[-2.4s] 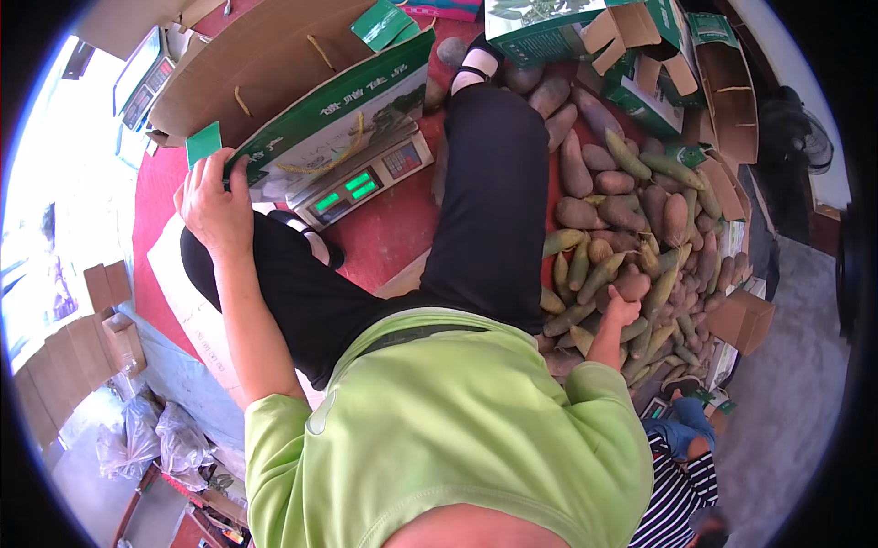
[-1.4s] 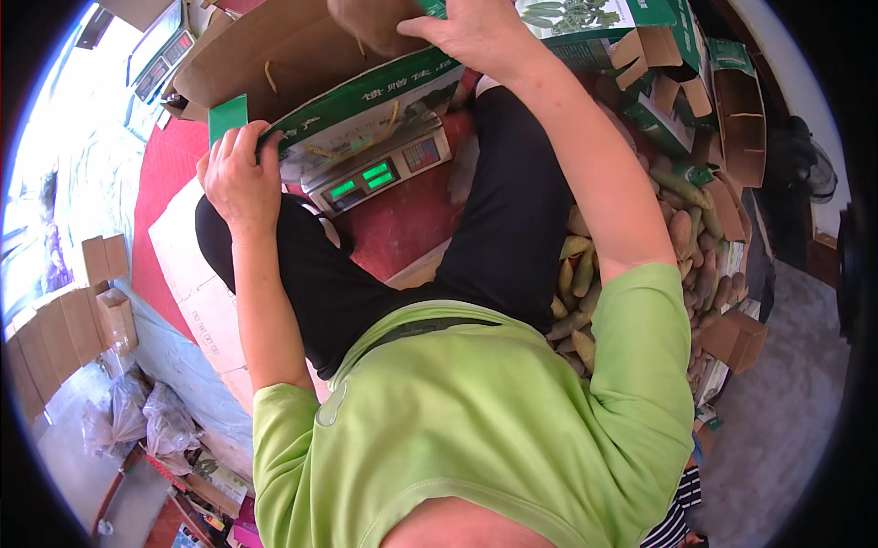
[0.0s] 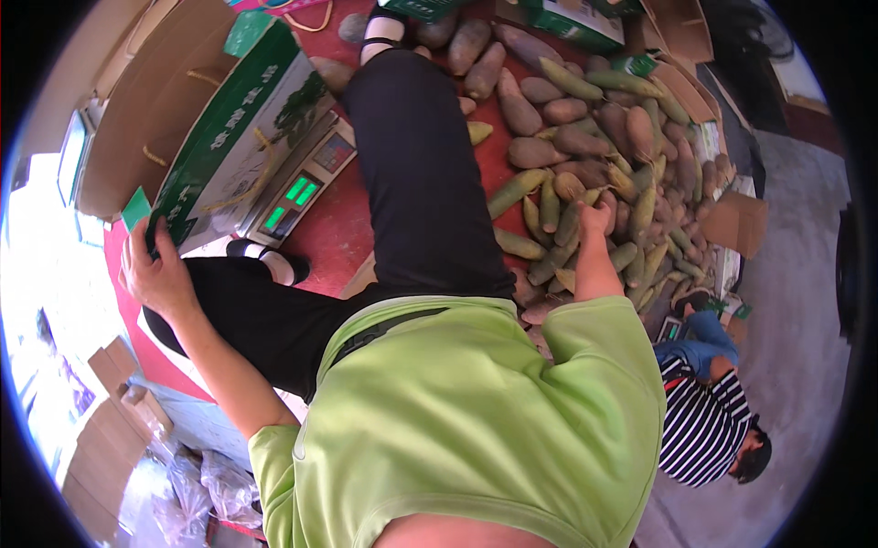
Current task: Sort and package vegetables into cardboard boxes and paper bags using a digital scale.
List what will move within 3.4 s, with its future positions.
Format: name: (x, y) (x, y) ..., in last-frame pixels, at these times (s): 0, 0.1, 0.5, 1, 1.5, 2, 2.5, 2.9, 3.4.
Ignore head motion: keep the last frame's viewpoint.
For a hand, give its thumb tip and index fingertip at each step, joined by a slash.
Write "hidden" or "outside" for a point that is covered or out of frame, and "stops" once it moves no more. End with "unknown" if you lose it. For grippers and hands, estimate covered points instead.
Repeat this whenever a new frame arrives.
green cardboard gift box with green side flaps: (213, 130) (202, 144) (201, 148) (196, 145) (185, 154) (187, 157) (196, 157) (202, 144) (220, 129)
curved green radish: (571, 222) (565, 216) (564, 217) (554, 183) outside (181, 148) hidden hidden hidden
right hand: (578, 202)/(597, 199) (572, 196)/(591, 194) (569, 196)/(582, 193) (552, 191)/(567, 173) outside (417, 28)/(417, 8) (520, 223)/(519, 218) (497, 240)/(499, 236) (518, 232)/(523, 227)

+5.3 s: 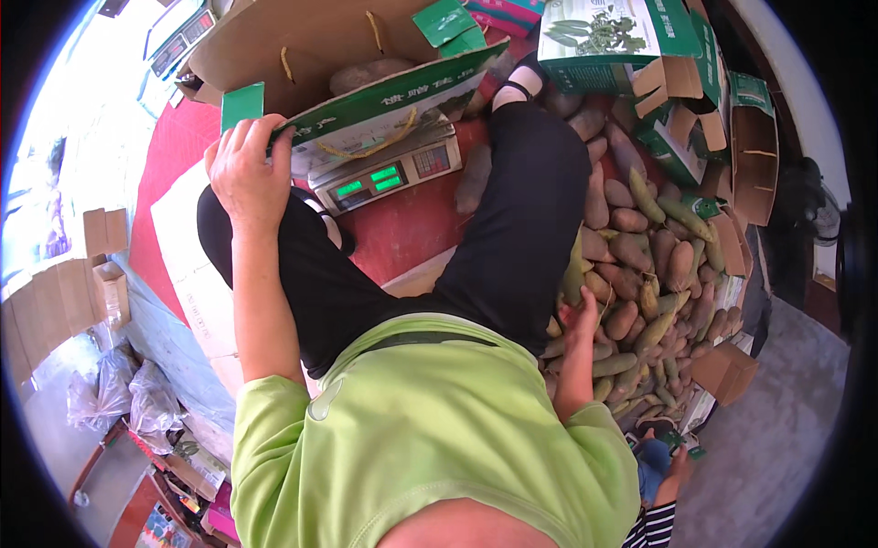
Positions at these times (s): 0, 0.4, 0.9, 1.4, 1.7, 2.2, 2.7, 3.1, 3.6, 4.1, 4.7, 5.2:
green cardboard gift box with green side flaps: (351, 89) (313, 70) (296, 54) (338, 79) (358, 86) (357, 86) (350, 87) (322, 63) (306, 61) (153, 141) (188, 350) (201, 362)
long tapered green radish: (573, 271) (607, 61) (362, 106) (362, 106) (362, 106) (362, 106) (362, 106) (362, 106) (362, 106) (362, 106) (362, 106) hidden
left hand: (286, 128)/(279, 120) (287, 133)/(280, 124) (288, 134)/(280, 127) (244, 134)/(237, 128) (235, 133)/(227, 127) (214, 145)/(206, 131) (195, 141)/(190, 133) (232, 137)/(238, 131) (216, 137)/(230, 128) (156, 220)/(170, 202) (181, 401)/(192, 385) (186, 362)/(188, 360)
right hand: (585, 289)/(576, 289) (661, 117)/(647, 99) (505, 5)/(500, 3) (511, 26)/(507, 27) (497, 25)/(496, 28) (477, 25)/(476, 29) (475, 25)/(473, 31) (471, 24)/(470, 34) (473, 14)/(469, 23) (306, 11)/(311, 18) (221, 296)/(229, 264) (224, 270)/(226, 261)

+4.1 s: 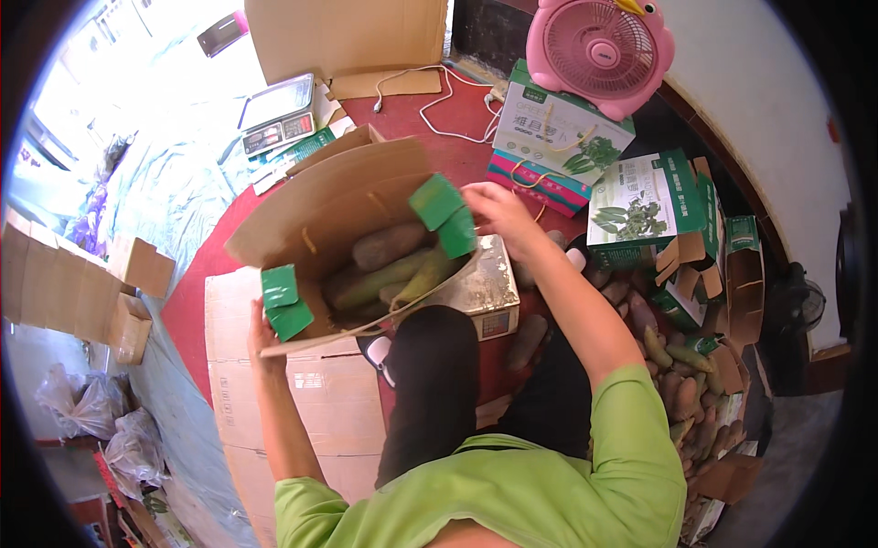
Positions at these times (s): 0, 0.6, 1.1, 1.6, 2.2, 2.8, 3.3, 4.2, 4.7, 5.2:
green cardboard gift box with green side flaps: (364, 258) (254, 432) (272, 453) stops
green and white gift box with brown side flaps: (645, 208) (645, 208) (645, 208) (645, 208) (646, 213) (643, 212) (651, 248) (518, 166) (467, 253) (463, 251)
left hand: (252, 303)/(269, 292) (191, 468)/(204, 459) (234, 441)/(230, 439) (271, 365)/(275, 356) (460, 309)/(465, 293) (452, 301)/(454, 286) (451, 302)/(451, 287) (417, 304)/(418, 273) (403, 303)/(407, 265) (397, 292)/(386, 286)
right hand: (468, 191)/(460, 194) (295, 397)/(304, 371) (302, 375)/(302, 367) (421, 255)/(417, 244) (658, 262)/(657, 261) (659, 228)/(660, 231) (695, 266)/(691, 272) (616, 217)/(624, 212) (581, 259)/(577, 255) (601, 352)/(600, 349)

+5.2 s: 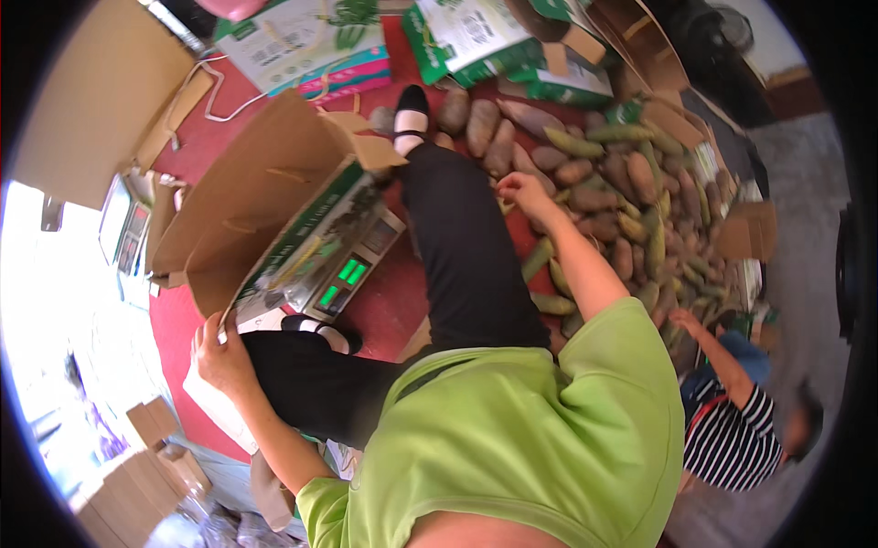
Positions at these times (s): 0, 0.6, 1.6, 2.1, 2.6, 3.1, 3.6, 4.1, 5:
green and white gift box with brown side flaps: (274, 219) (291, 217) (292, 209) (274, 224) (256, 227) (265, 230) (291, 215) (293, 211) (282, 204)
thick green radish: hidden (558, 307) (528, 299) (551, 275) (479, 83) (260, 175) hidden hidden hidden
left hand: (230, 315)/(221, 317) (229, 307)/(219, 305) (234, 309)/(227, 306) (236, 309)/(232, 303) (239, 307)/(235, 305) (236, 313)/(232, 306) (234, 303)/(229, 299) (229, 308)/(221, 304) (233, 307)/(229, 302)
right hand: (500, 192)/(499, 189) (505, 299)/(511, 298) (531, 306)/(530, 293) (547, 271)/(552, 253) (507, 78)/(518, 43) (257, 180)/(260, 142) (470, 112)/(472, 105) (531, 269)/(538, 270) (529, 273)/(533, 274)

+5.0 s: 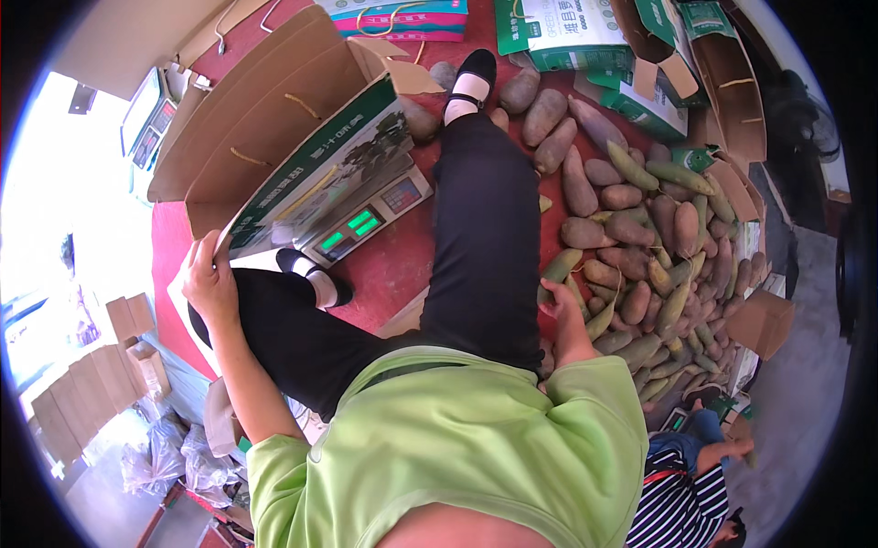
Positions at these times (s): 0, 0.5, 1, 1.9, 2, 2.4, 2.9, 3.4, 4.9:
green and white gift box with brown side flaps: (295, 144) (285, 149) (283, 149) (298, 147) (296, 149) (281, 157) (288, 151) (293, 162) (260, 174)
long green radish: (557, 271) (543, 242) (457, 39) hidden hidden hidden hidden hidden hidden
pointed pale green radish: (595, 312) (595, 312) (595, 312) (595, 312) (595, 312) (590, 296) (574, 285) (562, 307) (261, 130)
left hand: (222, 239)/(219, 233) (224, 247)/(220, 236) (222, 250)/(218, 241) (216, 240)/(211, 235) (214, 240)/(208, 236) (206, 244)/(199, 240) (213, 244)/(208, 237) (218, 241)/(212, 235) (223, 245)/(219, 238)
right hand: (541, 279)/(544, 281) (539, 273)/(545, 257) (524, 105)/(518, 38) (579, 234)/(583, 223) (578, 273)/(580, 267) (560, 287)/(568, 280) (552, 282)/(558, 267) (564, 282)/(563, 282) (201, 85)/(199, 93)

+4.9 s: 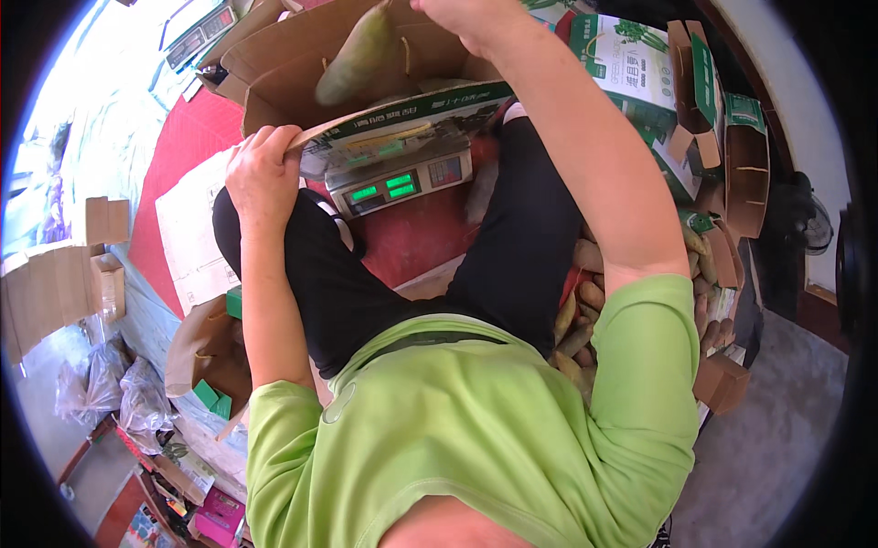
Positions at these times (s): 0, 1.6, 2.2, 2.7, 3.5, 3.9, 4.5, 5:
green and white gift box with brown side flaps: (370, 89) (387, 108) (394, 101) (383, 91) (379, 95) (392, 104) (394, 94) (386, 98)
dusky green radish: hidden (559, 327) (560, 309) (607, 257) (407, 46) hidden hidden hidden
left hand: (295, 144)/(295, 134) (284, 137)/(280, 128) (292, 137)/(291, 127) (296, 141)/(294, 131) (299, 142)/(298, 131) (299, 134)/(297, 124) (289, 127)/(282, 118) (288, 133)/(284, 122)
right hand: outside (558, 283)/(569, 273) (586, 276)/(580, 278) (643, 249)/(634, 258) outside (614, 101)/(607, 100) (590, 336)/(592, 336) (579, 335)/(592, 320)

